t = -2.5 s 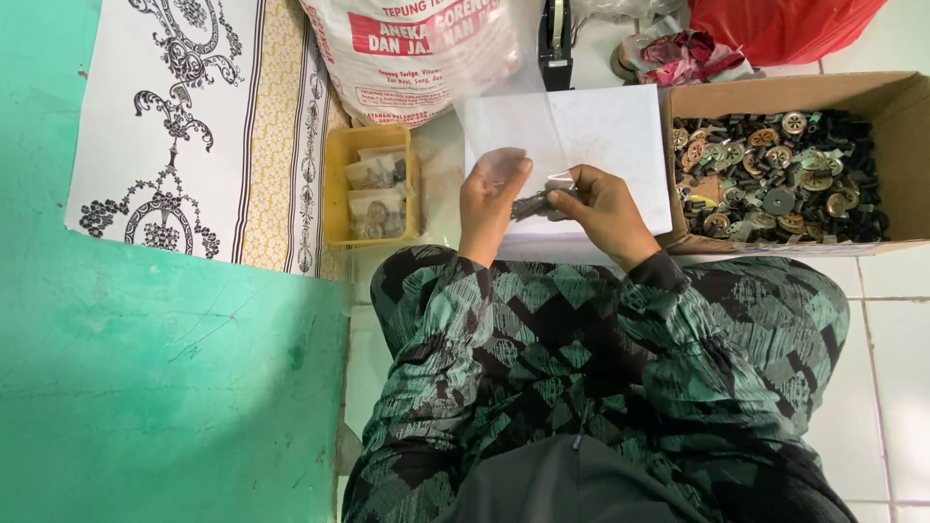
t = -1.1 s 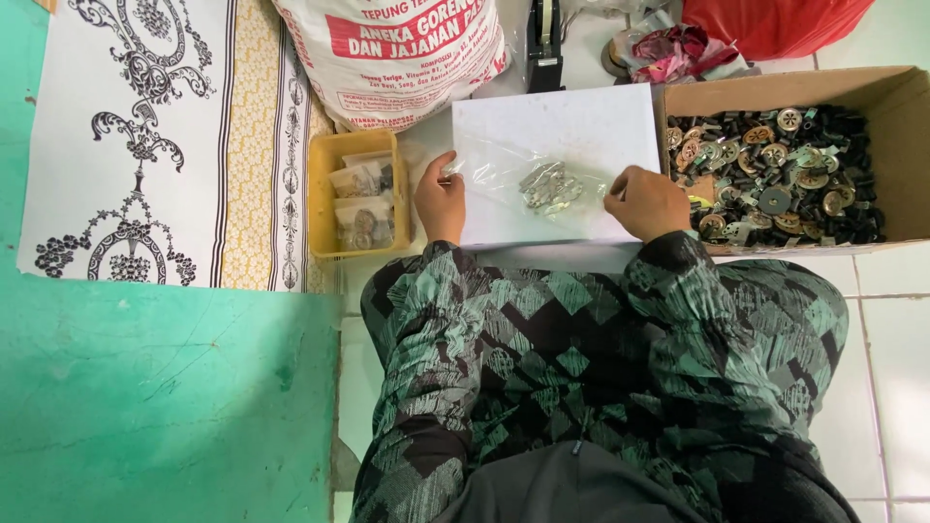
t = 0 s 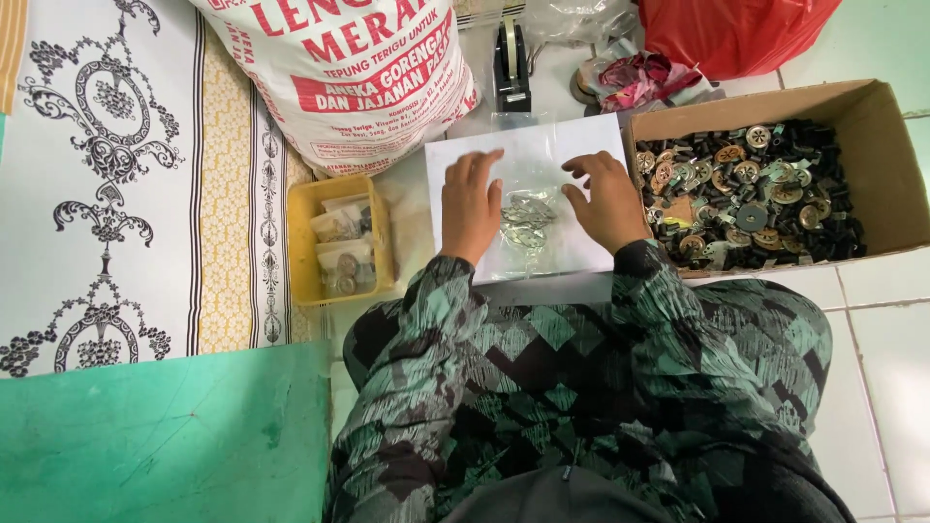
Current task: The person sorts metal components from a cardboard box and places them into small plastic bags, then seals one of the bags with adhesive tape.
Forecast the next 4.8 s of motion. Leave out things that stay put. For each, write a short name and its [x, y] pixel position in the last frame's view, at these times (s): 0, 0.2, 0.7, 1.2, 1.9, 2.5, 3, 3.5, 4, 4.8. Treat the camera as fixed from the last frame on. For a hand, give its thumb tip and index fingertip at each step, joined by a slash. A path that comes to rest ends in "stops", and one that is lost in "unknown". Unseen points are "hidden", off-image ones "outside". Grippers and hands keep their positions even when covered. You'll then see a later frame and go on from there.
clear plastic bag of small metal parts: [526, 208] [524, 214] [520, 214] [538, 210] [542, 208] [545, 200] [543, 206] [542, 208] [542, 203] [543, 194]
left hand: [494, 180]/[499, 152] [487, 212]/[479, 183] [499, 200]/[475, 174] [539, 227]/[523, 185] [530, 263]/[517, 244] [523, 218]/[516, 216] [536, 273]/[530, 251] [527, 252]/[521, 219] [539, 243]/[533, 199] [566, 236]/[564, 196]
right hand: [569, 188]/[568, 168] [544, 208]/[530, 202] [528, 174]/[533, 169] [551, 137]/[556, 132] [538, 214]/[540, 206] [551, 215]/[559, 211] [557, 244]/[552, 231] [544, 253]/[543, 241] [534, 260]/[544, 202] [528, 139]/[532, 112]

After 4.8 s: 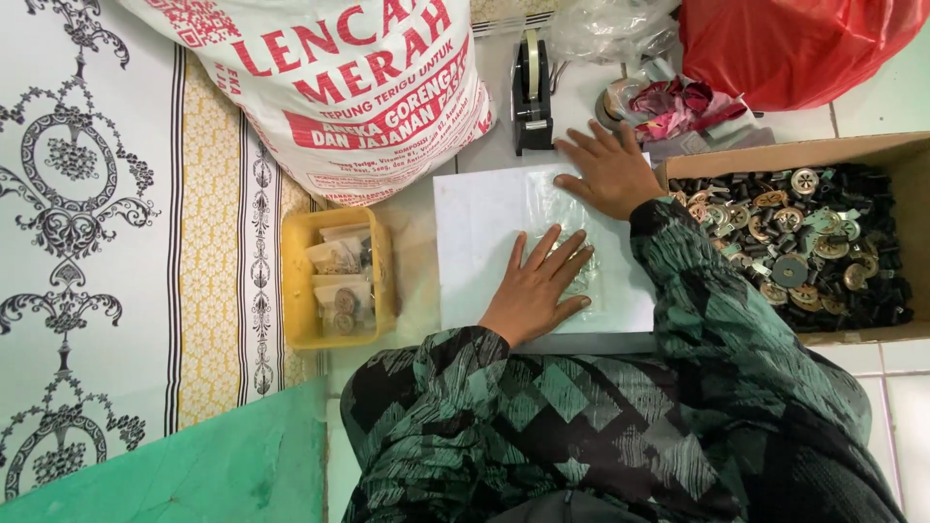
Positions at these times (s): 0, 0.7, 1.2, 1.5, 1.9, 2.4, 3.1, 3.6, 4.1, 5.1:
clear plastic bag of small metal parts: [567, 247] [575, 269] [576, 263] [573, 269] [581, 281] [584, 287] [577, 285] [578, 285] [576, 279] [573, 277]
left hand: [591, 299]/[590, 251] [569, 257]/[515, 202] [552, 252]/[529, 196] [597, 288]/[599, 248] [548, 245]/[548, 226] [554, 248]/[566, 235] [549, 253]/[549, 238] [545, 253]/[549, 234] [544, 245]/[540, 239] [553, 249]/[541, 222]
right hand: [552, 179]/[556, 144] [590, 218]/[593, 207] [581, 157]/[585, 152] [571, 175]/[575, 158] [587, 218]/[586, 210] [591, 249]/[589, 246] [592, 282]/[598, 266] [585, 239]/[586, 212] [595, 238]/[594, 224] [592, 242]/[594, 221]

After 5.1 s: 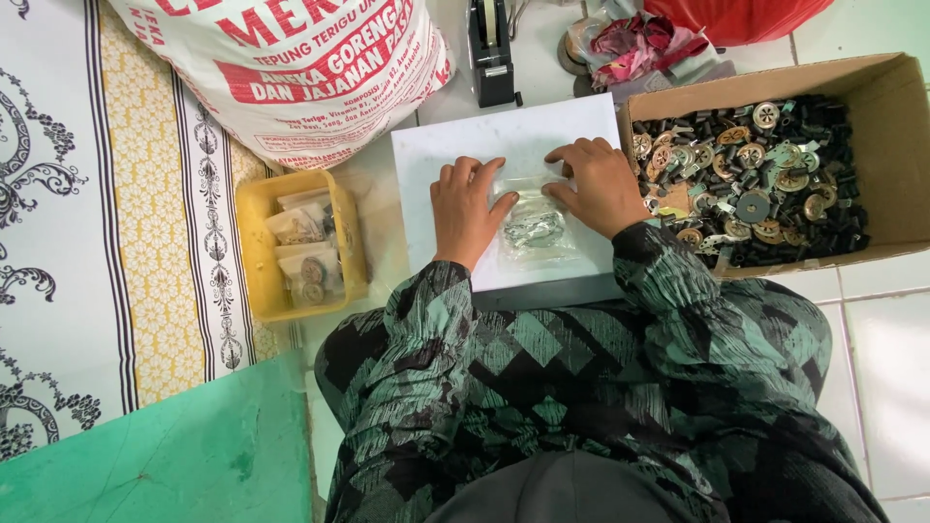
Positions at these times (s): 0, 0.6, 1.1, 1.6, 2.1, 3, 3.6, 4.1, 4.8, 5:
left hand: [512, 195]/[499, 168] [513, 208]/[513, 208] [504, 192]/[504, 188] [493, 212]/[507, 208] [528, 239]/[534, 218] [529, 241]/[539, 226] [525, 239]/[536, 233] [533, 225]/[526, 224] [520, 234]/[532, 228] [521, 231]/[532, 228]
right hand: [551, 186]/[552, 164] [557, 200]/[555, 188] [554, 188]/[549, 175] [559, 199]/[557, 205] [573, 203]/[561, 209] [525, 61]/[530, 60] [505, 70]/[510, 76] [501, 48]/[505, 55] [495, 92]/[513, 89] [498, 103]/[525, 104]

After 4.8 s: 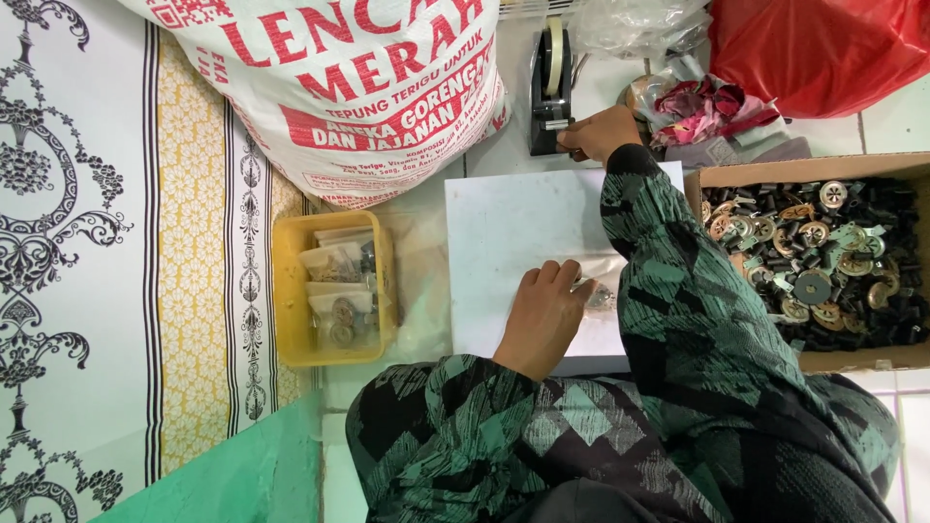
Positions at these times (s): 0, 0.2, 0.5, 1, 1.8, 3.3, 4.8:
clear plastic bag of small metal parts: [596, 289] [594, 289] [592, 292] [594, 294] [604, 289] [590, 265] [572, 250]
left hand: [574, 298]/[587, 293] [577, 295]/[588, 293] [583, 295]/[588, 294] [583, 297]/[590, 295] [582, 303]/[596, 294] [576, 287]/[581, 269] [567, 290]/[579, 258]
right hand: [552, 139]/[568, 136] [552, 149]/[577, 151] [538, 155]/[573, 157] [542, 148]/[562, 149] [557, 152]/[569, 155] [598, 267]/[615, 248] [603, 260]/[584, 238]

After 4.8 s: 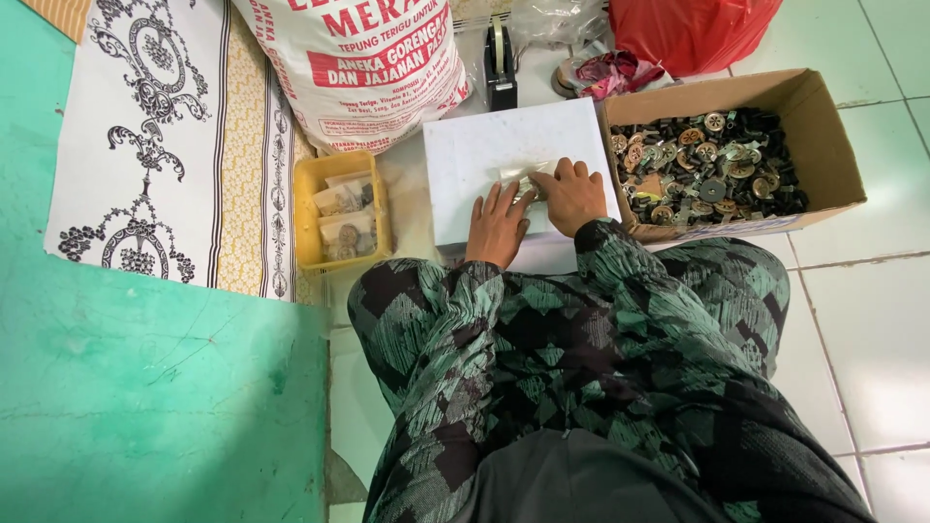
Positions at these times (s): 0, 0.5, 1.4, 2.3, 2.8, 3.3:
left hand: [526, 218]/[531, 189] [535, 219]/[525, 177] [537, 218]/[530, 177] [532, 206]/[506, 168] [523, 194]/[521, 180] [505, 194]/[508, 189]
right hand: [550, 189]/[535, 177] [534, 208]/[537, 170] [536, 209]/[536, 176] [557, 171]/[562, 151] [559, 168]/[564, 163] [543, 196]/[548, 185]

